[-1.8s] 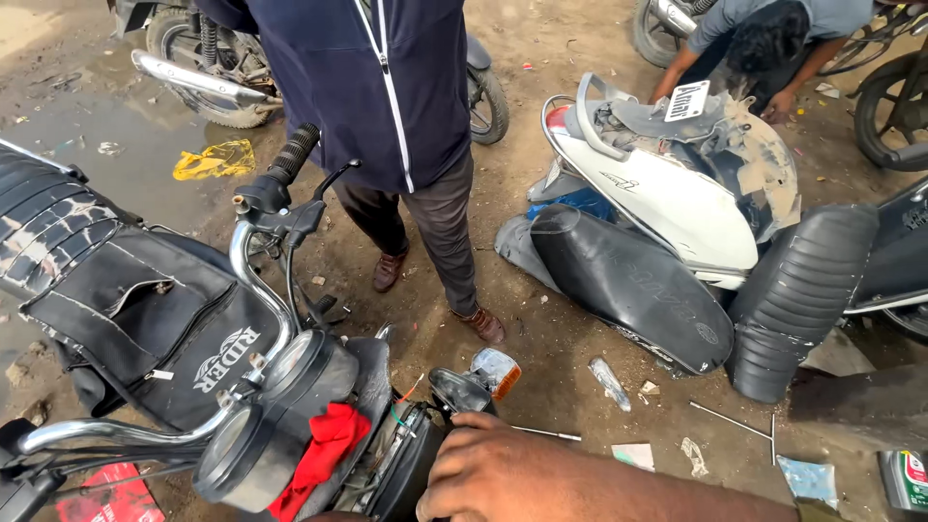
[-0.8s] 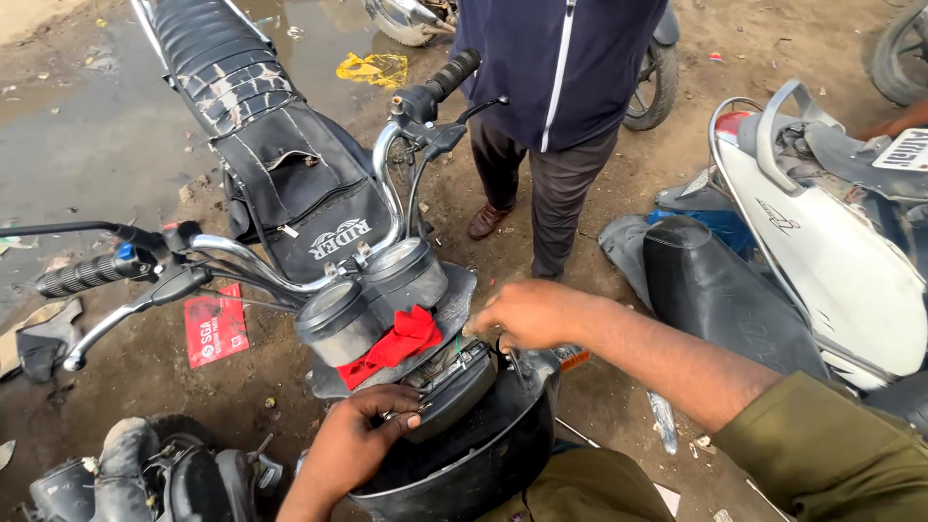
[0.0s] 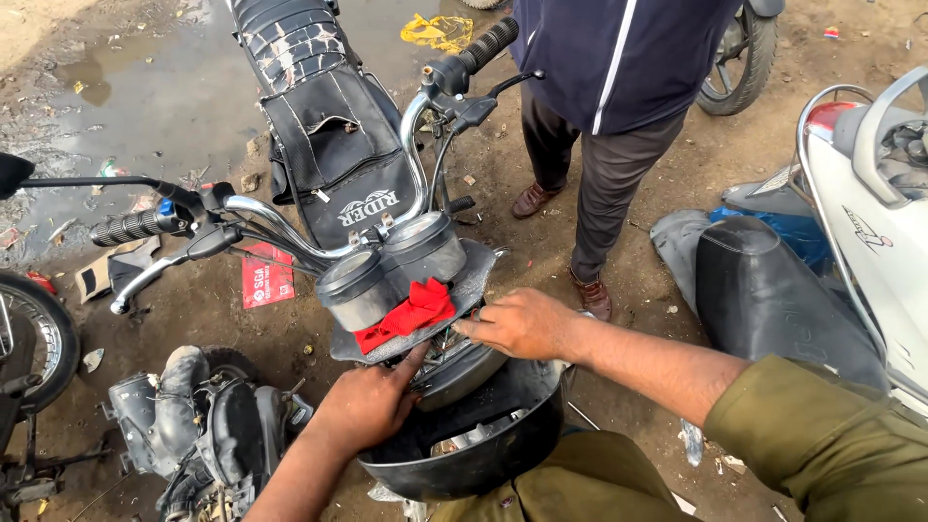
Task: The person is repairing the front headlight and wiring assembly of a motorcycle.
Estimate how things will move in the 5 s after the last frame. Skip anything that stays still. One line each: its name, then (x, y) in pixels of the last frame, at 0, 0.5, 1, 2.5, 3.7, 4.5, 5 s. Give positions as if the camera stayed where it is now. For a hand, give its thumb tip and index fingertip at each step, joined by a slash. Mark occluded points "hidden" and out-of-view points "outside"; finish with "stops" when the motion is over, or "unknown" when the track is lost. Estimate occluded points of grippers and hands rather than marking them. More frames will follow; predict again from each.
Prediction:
left hand: (414, 400)/(424, 342) (413, 388)/(416, 353) (452, 378)/(452, 331) (456, 369)/(444, 367) (454, 364)/(437, 368) stops
right hand: (483, 345)/(455, 327) (480, 343)/(458, 332) (487, 335)/(465, 323) (473, 344)/(470, 335) (473, 350)/(467, 336) (472, 354)/(464, 341) (467, 357)/(458, 346)

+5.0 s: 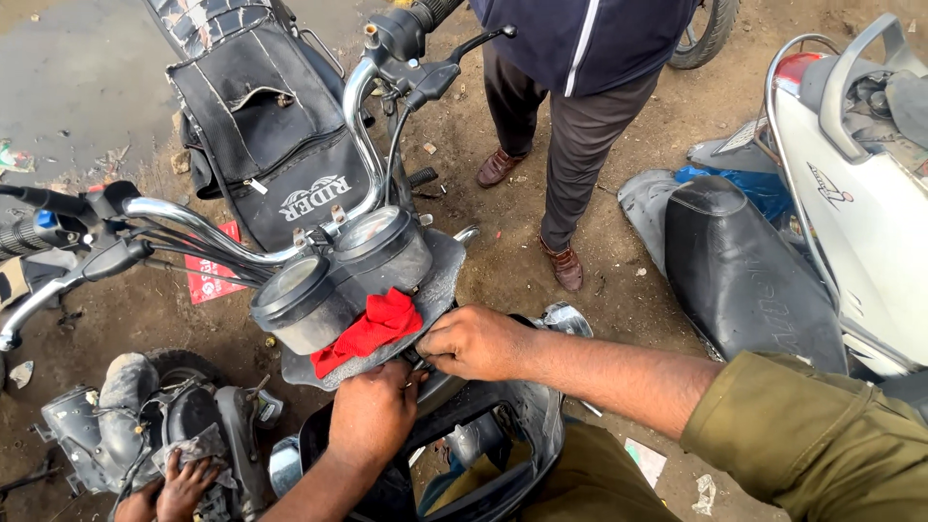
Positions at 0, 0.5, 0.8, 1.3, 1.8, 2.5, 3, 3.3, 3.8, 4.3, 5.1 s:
motorcycle headlight unit: (439, 386) (420, 387) (422, 393) (424, 395) (428, 395) (433, 390) (432, 391) (429, 393) (437, 387) (437, 382) (420, 394)
headlight wires with connectors: (419, 362) (404, 367) (400, 372) (408, 367) (416, 374) (425, 367) (421, 368) (417, 367) (420, 361) (420, 359) (400, 372)
left hand: (423, 376)/(402, 387) (393, 427)/(386, 386) (391, 410)/(378, 365) (390, 392)/(381, 375) (414, 395)/(406, 375) (423, 392)/(416, 378) (422, 392)/(408, 393) (420, 391)/(404, 395) (426, 386)/(412, 382) (411, 393)/(405, 387) (357, 418)/(363, 381)

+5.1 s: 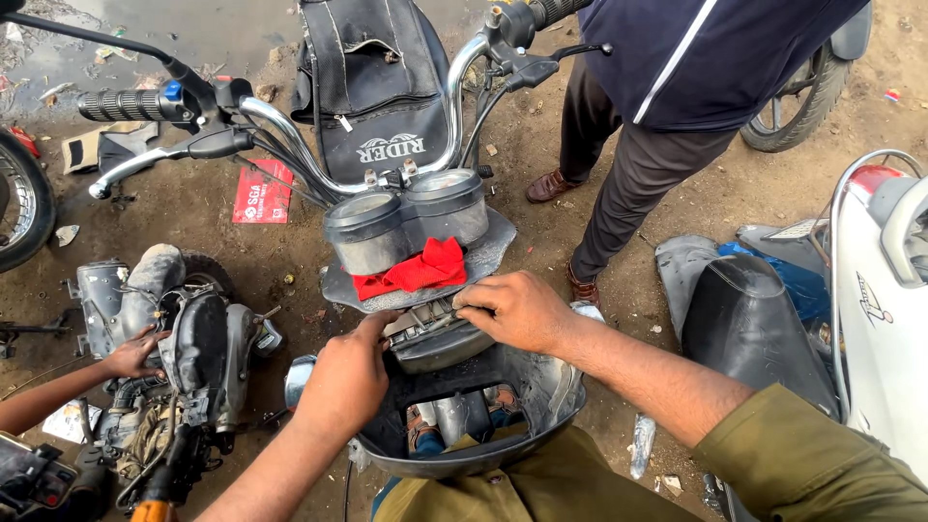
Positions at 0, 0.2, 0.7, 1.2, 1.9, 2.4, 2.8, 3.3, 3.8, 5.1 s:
motorcycle headlight unit: (442, 344) (442, 345) (423, 353) (428, 354) (432, 355) (429, 356) (432, 356) (430, 358) (427, 358) (442, 352)
headlight wires with connectors: (431, 318) (428, 322) (408, 327) (414, 327) (419, 329) (421, 332) (421, 330) (421, 332) (419, 335) (433, 324)
left hand: (379, 344)/(394, 315) (383, 346)/(377, 327) (392, 342)/(394, 333) (394, 349)/(390, 335) (397, 336)/(399, 323) (403, 348)/(404, 335) (401, 344)/(398, 337) (402, 352)/(395, 345) (405, 347)/(401, 342) (392, 361)/(407, 340)
right hand: (463, 317)/(461, 305) (466, 326)/(465, 313) (421, 348)/(430, 323) (435, 339)/(433, 320) (441, 337)/(436, 321) (442, 338)/(437, 320) (439, 342)/(436, 321) (433, 346)/(436, 330) (433, 342)/(433, 328) (453, 331)/(456, 318)

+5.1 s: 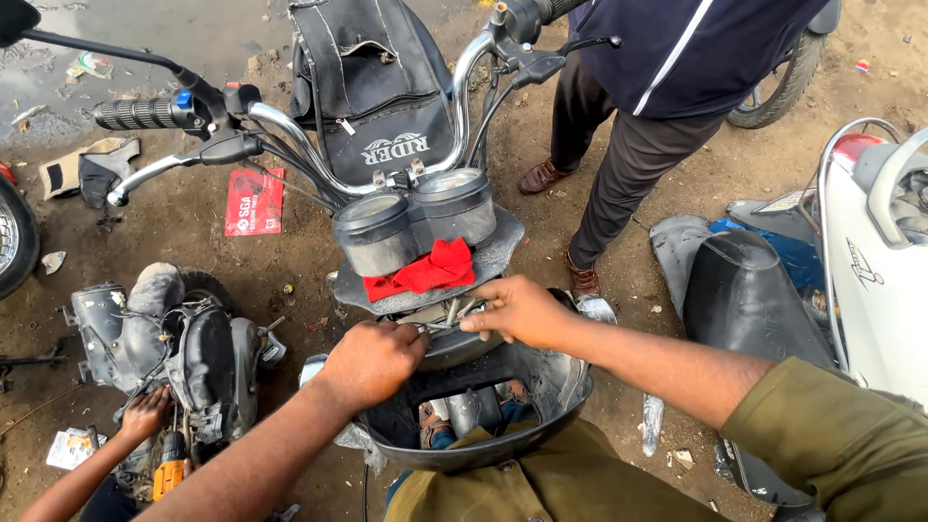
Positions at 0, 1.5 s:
left hand: (407, 356)/(419, 335) (424, 339)/(421, 325)

